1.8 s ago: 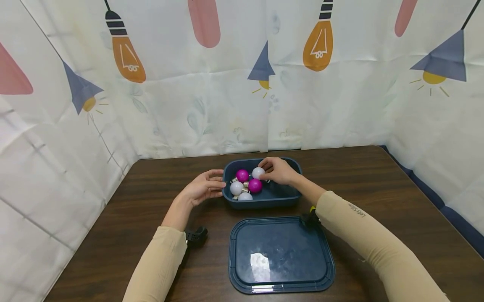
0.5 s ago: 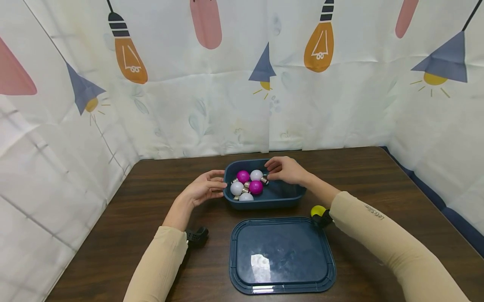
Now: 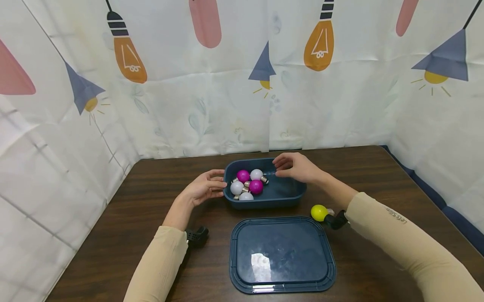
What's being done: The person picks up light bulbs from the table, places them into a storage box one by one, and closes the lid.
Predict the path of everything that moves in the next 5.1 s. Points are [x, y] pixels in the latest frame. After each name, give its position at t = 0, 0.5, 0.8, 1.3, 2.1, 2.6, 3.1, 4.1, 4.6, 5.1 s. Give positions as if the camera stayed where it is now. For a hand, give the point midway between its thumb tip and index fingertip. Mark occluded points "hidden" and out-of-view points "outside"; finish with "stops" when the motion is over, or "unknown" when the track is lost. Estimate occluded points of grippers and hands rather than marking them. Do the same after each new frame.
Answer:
right hand: [268, 169] [278, 170] [284, 170] [295, 174] [311, 189] [315, 199] [317, 206] [315, 214] [315, 211] [315, 205]

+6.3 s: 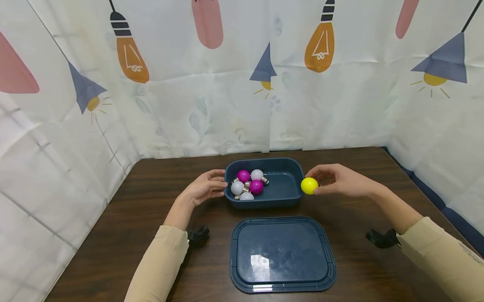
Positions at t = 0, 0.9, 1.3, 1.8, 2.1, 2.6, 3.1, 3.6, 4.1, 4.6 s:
yellow light bulb: [309, 186] [297, 179] [292, 178] [287, 180] [280, 180] [272, 184] [266, 187] [264, 188] [261, 191] [261, 194]
right hand: [305, 188] [292, 180] [286, 178] [280, 181] [274, 181] [264, 185] [260, 188] [258, 189] [255, 191] [256, 193]

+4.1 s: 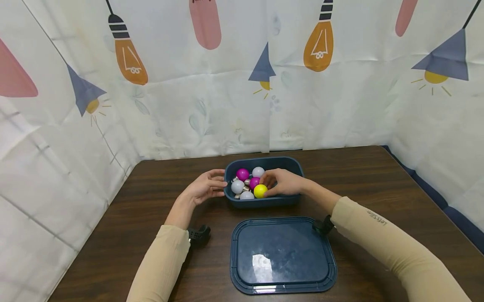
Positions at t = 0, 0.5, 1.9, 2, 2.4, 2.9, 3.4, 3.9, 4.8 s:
left hand: [218, 178] [217, 178] [212, 186] [212, 188] [211, 197] [213, 207] [216, 221] [221, 230] [225, 232]
right hand: [255, 192] [255, 193] [294, 175] [298, 175] [310, 183] [318, 197] [323, 216] [321, 233] [318, 228]

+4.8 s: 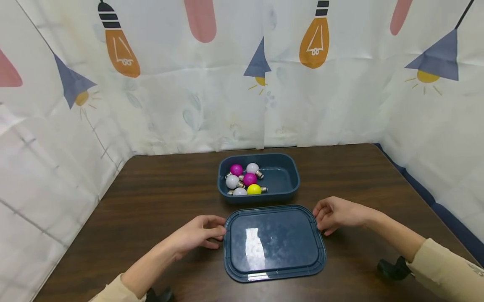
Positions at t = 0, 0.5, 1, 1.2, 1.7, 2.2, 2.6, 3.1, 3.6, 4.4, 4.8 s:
dark blue box lid: [274, 242] [274, 239] [274, 233] [274, 226] [272, 203] [270, 191] [268, 185] [267, 180] [264, 173] [260, 166] [259, 163]
left hand: [218, 229] [219, 227] [219, 219] [217, 214] [213, 197] [211, 188] [211, 182] [210, 180] [208, 176] [205, 169] [203, 168]
right hand: [310, 224] [309, 221] [310, 215] [311, 209] [310, 182] [306, 172] [306, 168] [304, 165] [304, 162] [302, 160] [302, 157]

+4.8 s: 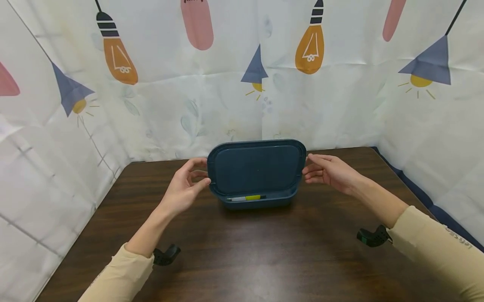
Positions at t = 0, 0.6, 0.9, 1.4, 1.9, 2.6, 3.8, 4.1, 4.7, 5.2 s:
dark blue box lid: [257, 168] [259, 166] [261, 173] [262, 182] [262, 182] [260, 179] stops
left hand: [201, 173] [203, 175] [206, 178] [206, 188] [205, 187] [206, 181] [207, 178] [208, 179] [210, 176] [211, 174]
right hand: [300, 160] [299, 159] [297, 163] [297, 167] [296, 170] [296, 170] [296, 169] [294, 168] [293, 168] [290, 170]

